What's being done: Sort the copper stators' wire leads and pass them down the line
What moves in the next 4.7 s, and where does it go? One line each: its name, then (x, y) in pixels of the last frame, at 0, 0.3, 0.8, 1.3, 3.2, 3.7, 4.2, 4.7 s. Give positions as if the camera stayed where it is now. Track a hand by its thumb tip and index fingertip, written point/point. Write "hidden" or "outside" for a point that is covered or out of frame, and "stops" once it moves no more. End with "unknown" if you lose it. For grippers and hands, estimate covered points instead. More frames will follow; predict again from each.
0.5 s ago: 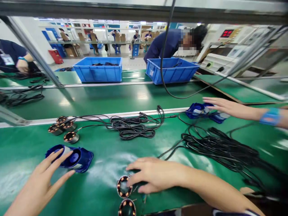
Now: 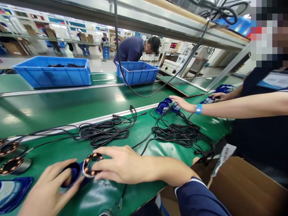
copper stator with black cord: (92, 165) (102, 157) (104, 158) (107, 159) hidden hidden (135, 138) (168, 107)
copper stator with black cord: (105, 214) (105, 214) (105, 214) (105, 214) hidden hidden (133, 160) (165, 116)
blue plastic housing: (73, 175) (102, 168) (103, 166) (104, 166) hidden hidden (139, 143) (170, 110)
blue plastic housing: (13, 192) (13, 192) (13, 192) (13, 192) hidden hidden (139, 164) (168, 118)
left hand: (86, 178)/(76, 180) (104, 170)/(100, 157) (96, 164)/(92, 149) (17, 178)/outside unknown
right hand: (96, 182)/(92, 170) (106, 167)/(101, 162) (106, 176)/(99, 153) (105, 174)/(102, 156) (179, 156)/(172, 138) (175, 123)/(175, 117) (200, 141)/(198, 135) (218, 127)/(226, 127)

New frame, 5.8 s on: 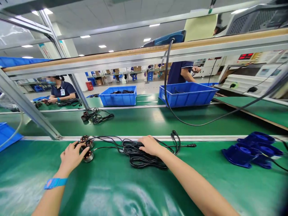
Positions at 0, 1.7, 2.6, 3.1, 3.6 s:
copper stator with black cord: (88, 156) (73, 195) (73, 196) (74, 194) (74, 194)
copper stator with black cord: (79, 148) (79, 179) (78, 178) (84, 175) (84, 175)
copper stator with black cord: (89, 144) (89, 144) (89, 144) (88, 153) (88, 154)
copper stator with black cord: (85, 140) (85, 140) (85, 140) (85, 140) (98, 144)
left hand: (85, 146)/(83, 144) (77, 200)/(80, 180) (80, 177)/(83, 172) (99, 150)/(101, 143) (100, 148)/(98, 144)
right hand: (140, 148)/(138, 141) (195, 177)/(185, 169) (173, 146)/(170, 143) (193, 199)/(188, 189) (155, 146)/(153, 140)

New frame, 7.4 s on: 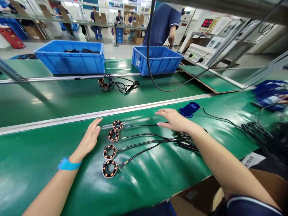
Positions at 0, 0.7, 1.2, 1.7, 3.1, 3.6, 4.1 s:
pair of copper stators with black cords: (104, 84) (104, 84) (114, 79) (70, 106) (34, 131) (130, 96) hidden
left hand: (99, 128)/(102, 119) (105, 112)/(102, 107) (118, 89)/(116, 85) (73, 123)/(71, 125) (59, 147)/(56, 147) (123, 113)/(117, 111) unknown
right hand: (158, 122)/(155, 113) (132, 90)/(133, 87) (143, 92)/(140, 89) (130, 92)/(127, 92) (152, 106)/(148, 99) (227, 117)/(228, 110) (194, 82)/(185, 80)

